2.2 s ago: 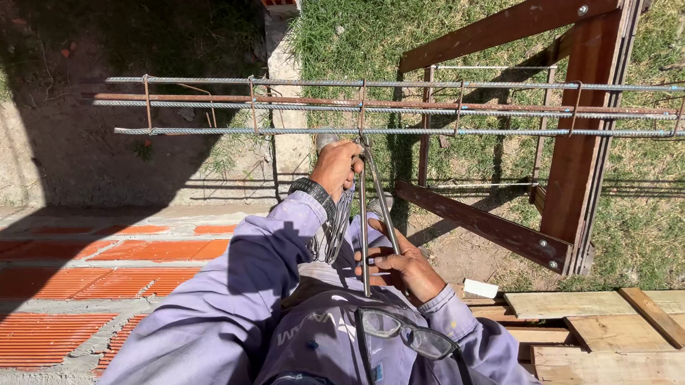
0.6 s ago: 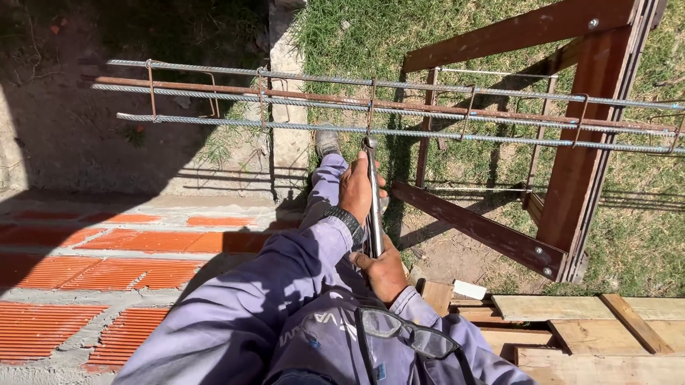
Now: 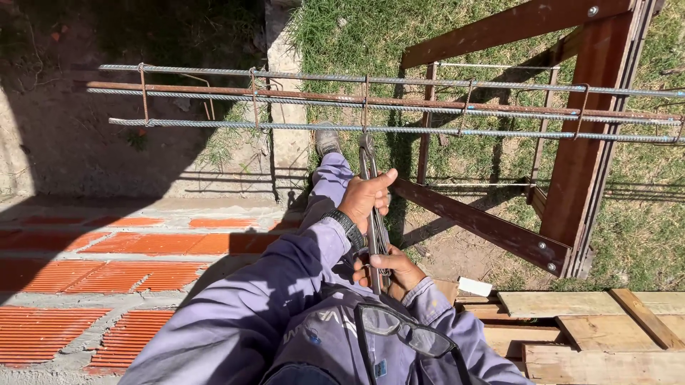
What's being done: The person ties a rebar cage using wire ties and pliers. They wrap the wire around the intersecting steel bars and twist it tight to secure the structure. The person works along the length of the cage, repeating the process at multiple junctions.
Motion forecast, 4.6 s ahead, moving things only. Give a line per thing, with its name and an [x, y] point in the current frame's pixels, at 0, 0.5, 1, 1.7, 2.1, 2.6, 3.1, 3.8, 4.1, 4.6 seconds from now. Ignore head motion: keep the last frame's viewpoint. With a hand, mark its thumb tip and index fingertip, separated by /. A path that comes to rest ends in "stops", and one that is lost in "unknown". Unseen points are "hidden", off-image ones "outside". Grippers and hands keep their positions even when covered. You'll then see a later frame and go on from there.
long steel tying pliers: [372, 209] [372, 201] [374, 209] [373, 202] [371, 211] [381, 203] [390, 209] [433, 251] [437, 257] [397, 196]
bundle of tie wire: [378, 227] [372, 223] [383, 233] [377, 233] [364, 246] [383, 237] [399, 232] [364, 239] [289, 164] [315, 118]
left hand: [398, 172]/[383, 184] [390, 167]/[393, 179] [399, 194]/[386, 189] [405, 202]/[374, 197] [394, 217]/[382, 212] [405, 197]/[384, 199] [410, 196]/[407, 214] [375, 253]/[357, 241] [301, 171]/[296, 161] [323, 124]/[323, 119]
right hand: [368, 260]/[365, 250] [353, 258]/[358, 257] [365, 262]/[373, 259] [358, 259]/[366, 260] [347, 280]/[359, 266] [388, 270]/[389, 244] [395, 278]/[411, 261] [431, 316]/[425, 291] [425, 270]/[429, 274] [396, 196]/[403, 216]

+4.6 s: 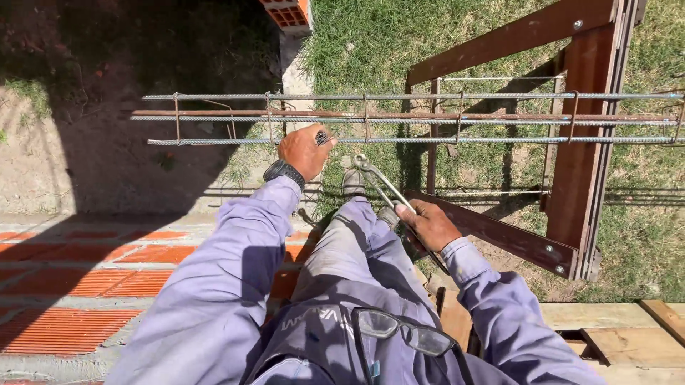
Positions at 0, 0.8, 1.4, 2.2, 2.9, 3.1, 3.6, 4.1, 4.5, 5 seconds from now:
long steel tying pliers: [398, 205] [433, 186] [628, 142] [632, 136] stops
bundle of tie wire: [322, 138] [323, 135] hidden hidden [518, 265] [531, 207] [533, 221] [619, 290] [541, 240] hidden
left hand: [330, 143]/[329, 139] [333, 138]/[331, 135] [399, 170]/[401, 178] [483, 211]/[484, 223] [566, 223]/[554, 242] [534, 210]/[524, 227] [563, 221]/[540, 227] [640, 243]/[633, 248] [594, 185]/[567, 203] [527, 276]/[484, 288]
right hand: [398, 206]/[405, 224] [442, 200]/[452, 217] [605, 181]/[645, 152] [586, 167]/[570, 166] [652, 191]/[645, 195] outside outside outside outside outside

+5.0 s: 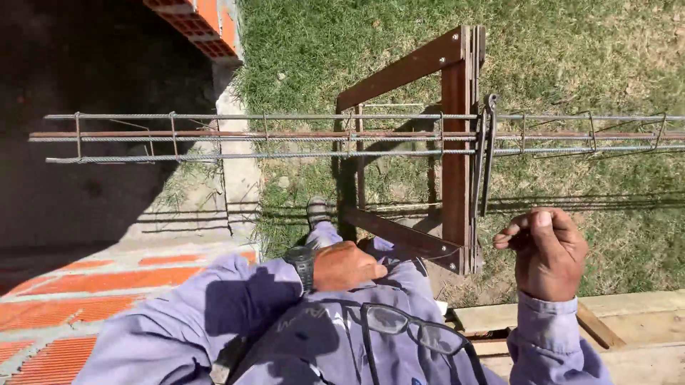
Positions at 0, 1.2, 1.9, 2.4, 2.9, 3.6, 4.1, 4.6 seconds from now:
left hand: [388, 263]/[358, 277] [332, 203]/[338, 196] [340, 175]/[341, 166] [354, 163]/[358, 161] [353, 168]/[355, 164] [354, 159]/[347, 168] [361, 157]/[347, 166] [362, 151]/[346, 168]
right hand: [544, 213]/[532, 220] [350, 144]/[359, 146] [350, 144]/[358, 148] [352, 146]/[357, 148] [376, 126]/[365, 141] [366, 166]/[367, 164] [367, 161]/[366, 162] [358, 155]/[357, 150]

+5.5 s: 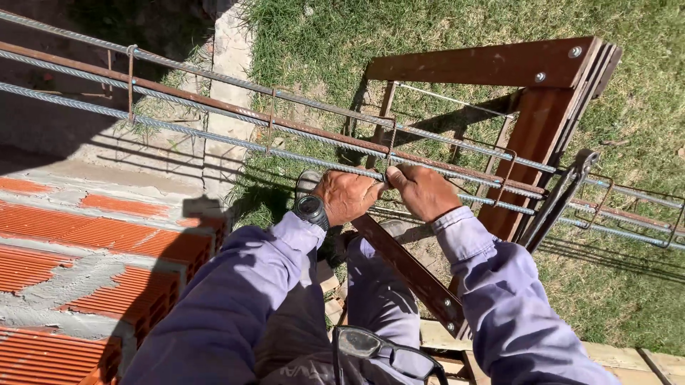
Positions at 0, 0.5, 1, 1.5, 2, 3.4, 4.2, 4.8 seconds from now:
left hand: [382, 183]/[365, 192] [383, 188]/[364, 195] [383, 193]/[363, 198] [371, 188]/[369, 179] [383, 188]/[364, 194] [376, 185]/[361, 197] [373, 185]/[374, 177] [369, 202]/[374, 181]
right hand: [382, 168]/[392, 174] [397, 171]/[397, 165] [397, 170]/[402, 175] [411, 164]/[418, 176] [389, 160]/[405, 158] [393, 170]/[386, 179] [376, 191]/[379, 177] [372, 186]/[382, 183]

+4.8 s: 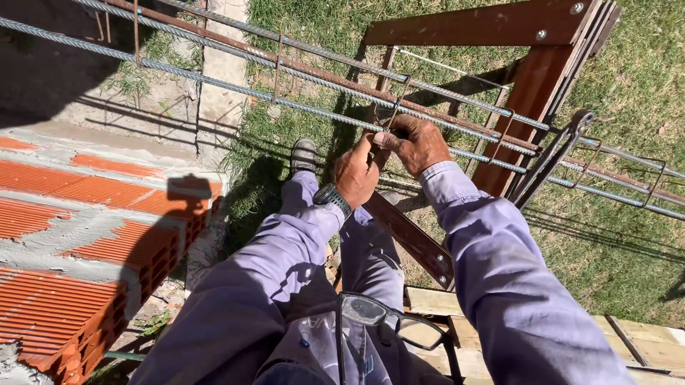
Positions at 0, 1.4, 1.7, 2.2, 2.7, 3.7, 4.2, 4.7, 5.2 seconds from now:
long steel tying pliers: [553, 160] [553, 160] [553, 160] [553, 160] [553, 160] [527, 166] [480, 233] [372, 220] [378, 212]
bundle of tie wire: hidden hidden [234, 244] [293, 239] [353, 242] [334, 246] [328, 242] [319, 244] [322, 241]
left hand: [370, 155]/[376, 134] [395, 128]/[381, 139] [365, 128]/[360, 141] [381, 140]/[381, 141] [378, 146]/[384, 144] [380, 141]/[388, 138] [379, 149]/[385, 141] [375, 149]/[380, 143] [374, 153]/[374, 146]
right hand: [375, 137]/[384, 135] [385, 128]/[379, 118] [390, 126]/[384, 120] [389, 122]/[394, 119] [384, 121]/[390, 129] [493, 214]/[512, 208] [442, 279]/[444, 264] [373, 270]/[376, 253] [373, 253]/[378, 234]

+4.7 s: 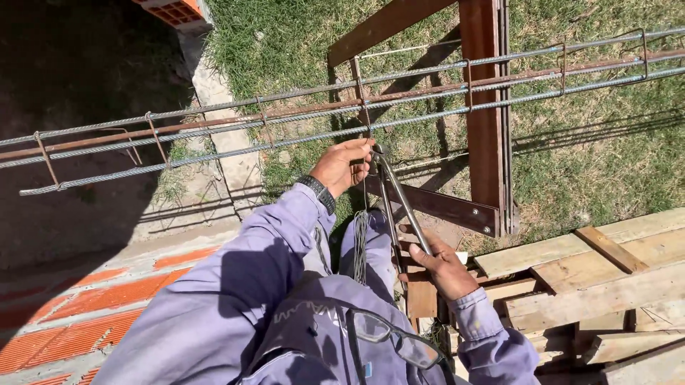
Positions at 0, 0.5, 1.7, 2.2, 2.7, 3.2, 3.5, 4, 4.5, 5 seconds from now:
long steel tying pliers: [395, 205] [393, 195] [384, 190] [383, 190] [376, 199] [377, 196] [376, 201] [375, 195] [380, 194] [385, 201]
bundle of tie wire: [361, 244] [362, 240] hidden [382, 203] [379, 238] [384, 232] [378, 231] [377, 229] [377, 227] [389, 226]
left hand: [369, 148]/[371, 141] [370, 151]/[369, 146] [369, 100]/[376, 121] [398, 147]/[377, 160] [394, 172]/[382, 194] [409, 186]/[392, 193] [393, 180]/[380, 196] [398, 190]/[381, 196] [405, 194]/[382, 195] [404, 190]/[406, 198]
right hand: [413, 245]/[412, 231] [400, 228]/[401, 213] [368, 228]/[380, 229] [380, 229]/[388, 224] [358, 252]/[363, 254] [358, 254]/[369, 243] [356, 255]/[365, 261] [357, 255]/[363, 251] [371, 241]/[375, 249] [373, 253]/[383, 246]

